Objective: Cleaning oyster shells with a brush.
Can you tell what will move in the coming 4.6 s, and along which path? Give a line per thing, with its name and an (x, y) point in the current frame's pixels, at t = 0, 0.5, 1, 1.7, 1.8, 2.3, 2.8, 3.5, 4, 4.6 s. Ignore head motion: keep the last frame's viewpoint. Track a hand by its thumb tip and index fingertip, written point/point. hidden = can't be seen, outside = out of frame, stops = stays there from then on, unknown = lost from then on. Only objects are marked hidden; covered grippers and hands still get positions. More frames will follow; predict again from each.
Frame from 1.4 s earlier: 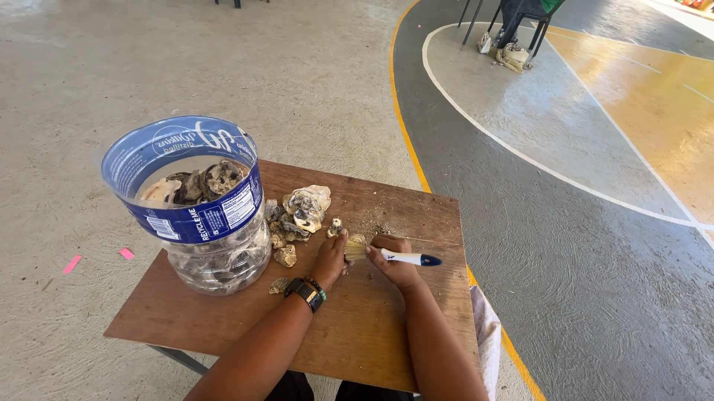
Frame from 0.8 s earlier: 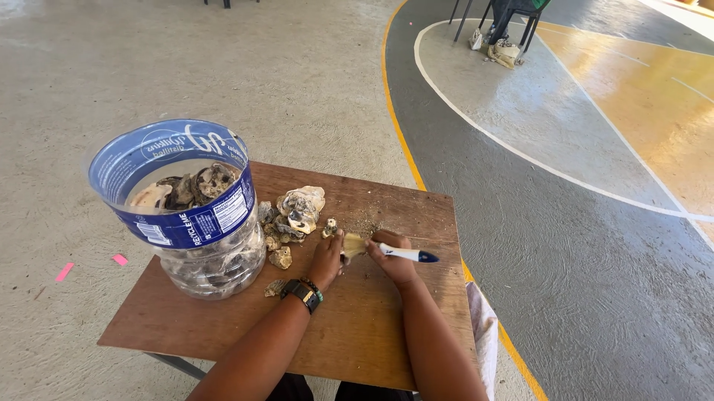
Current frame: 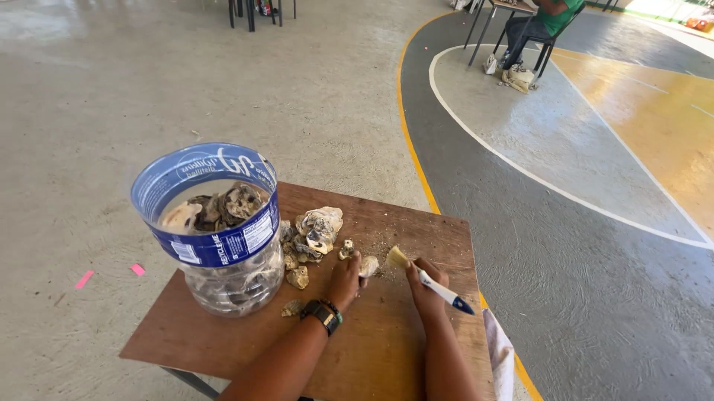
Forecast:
white and blue paintbrush: (431, 283) (415, 291) (394, 305) (417, 293) (406, 298) (402, 305) (403, 300) (434, 344) (400, 322) (414, 262)
right hand: (409, 262)/(409, 272) (391, 273)/(390, 272) (377, 280)/(379, 279) (399, 269)/(400, 274) (389, 275)/(390, 276) (383, 281)/(386, 283) (383, 277)/(387, 282) (407, 329)/(401, 335) (383, 327)/(385, 320) (387, 262)/(397, 268)

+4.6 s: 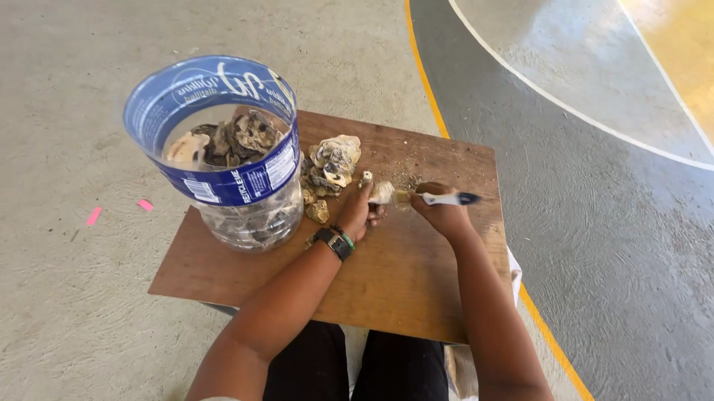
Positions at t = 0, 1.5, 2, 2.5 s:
white and blue paintbrush: (437, 198) (453, 210) (451, 214) (451, 218)
right hand: (408, 198)/(419, 204) (427, 185)/(431, 195) (425, 190)/(430, 198) (429, 190)/(426, 199)

